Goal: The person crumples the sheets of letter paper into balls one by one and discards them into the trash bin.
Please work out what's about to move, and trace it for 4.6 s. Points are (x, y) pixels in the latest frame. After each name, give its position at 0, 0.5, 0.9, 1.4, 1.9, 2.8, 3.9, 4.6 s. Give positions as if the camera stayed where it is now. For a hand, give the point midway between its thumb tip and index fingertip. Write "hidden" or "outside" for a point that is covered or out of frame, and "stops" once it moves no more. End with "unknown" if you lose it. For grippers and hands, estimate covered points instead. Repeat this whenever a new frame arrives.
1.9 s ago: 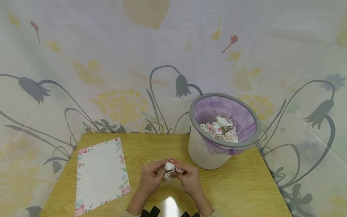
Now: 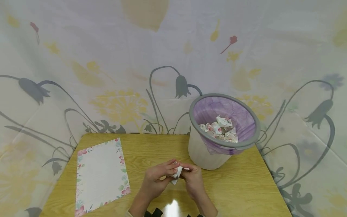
crumpled floral paper ball: (176, 174) (174, 174) (171, 171) (173, 172) (172, 172) (173, 169) (171, 166) (175, 167)
left hand: (178, 173) (181, 176) (173, 169) (178, 175) (177, 174) (177, 170) (167, 162) (174, 171)

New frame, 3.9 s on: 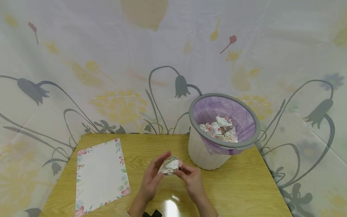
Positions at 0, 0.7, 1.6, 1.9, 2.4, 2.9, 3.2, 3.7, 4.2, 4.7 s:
left hand: (167, 162) (174, 171) (171, 169) (171, 170) (171, 172) (170, 169) (168, 167) stops
right hand: (176, 167) (178, 168) (176, 164) (175, 162) (174, 166) (174, 165) (172, 164) (174, 164) (177, 163) (191, 159)

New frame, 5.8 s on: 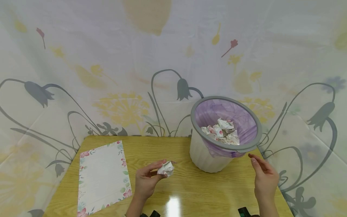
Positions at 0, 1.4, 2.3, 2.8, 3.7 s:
crumpled floral paper ball: (166, 169) (165, 162) (179, 127) (192, 119) (210, 109)
left hand: (167, 169) (166, 162) (180, 128) (192, 119) (212, 108)
right hand: (252, 155) (255, 131) stops

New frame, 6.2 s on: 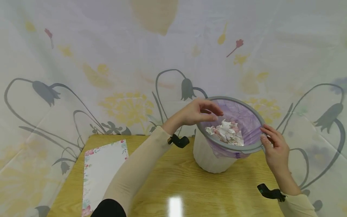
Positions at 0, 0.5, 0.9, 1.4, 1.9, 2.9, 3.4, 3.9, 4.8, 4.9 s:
floral letter paper sheet: (106, 175) (106, 175) (106, 175) (106, 175) (109, 175) (129, 178) (150, 180) (156, 180) (159, 176) (160, 176)
left hand: (220, 116) (184, 136) (159, 149) (120, 165) (107, 174) (130, 182) (149, 183) (155, 181) (146, 172) (147, 171)
right hand: (262, 131) (264, 133) (265, 142) (242, 167) (205, 176) (178, 175) (180, 172) (182, 164) stops

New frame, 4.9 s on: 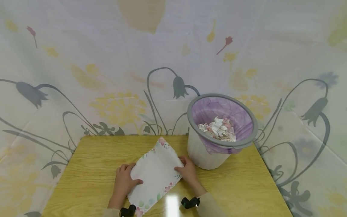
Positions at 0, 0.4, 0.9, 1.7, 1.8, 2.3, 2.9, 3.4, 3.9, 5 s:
floral letter paper sheet: (154, 175) (155, 176) (158, 174) (169, 169) (168, 169) (173, 163) (171, 167) (165, 173) (165, 174) (159, 165)
left hand: (141, 171) (144, 166) (151, 162) (168, 164) (168, 163) (169, 169) (160, 169) (164, 167) (167, 170) (156, 161)
right hand: (178, 162) (174, 158) (172, 157) (169, 154) (170, 154) (181, 151) (180, 153) (172, 166) stops

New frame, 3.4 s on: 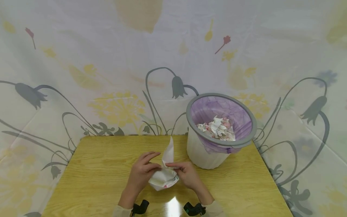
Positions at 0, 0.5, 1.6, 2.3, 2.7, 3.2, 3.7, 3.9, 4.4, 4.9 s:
floral letter paper sheet: (164, 173) (164, 174) (159, 165) (165, 162) (167, 163) (169, 163) (168, 163) (168, 163) (166, 167) (164, 168)
left hand: (163, 167) (166, 169) (155, 161) (163, 160) (168, 164) (168, 166) (166, 164) (164, 165) stops
right hand: (171, 166) (169, 169) (171, 168) (173, 161) (175, 162) (177, 163) (176, 160) (177, 157) (170, 168) (167, 171)

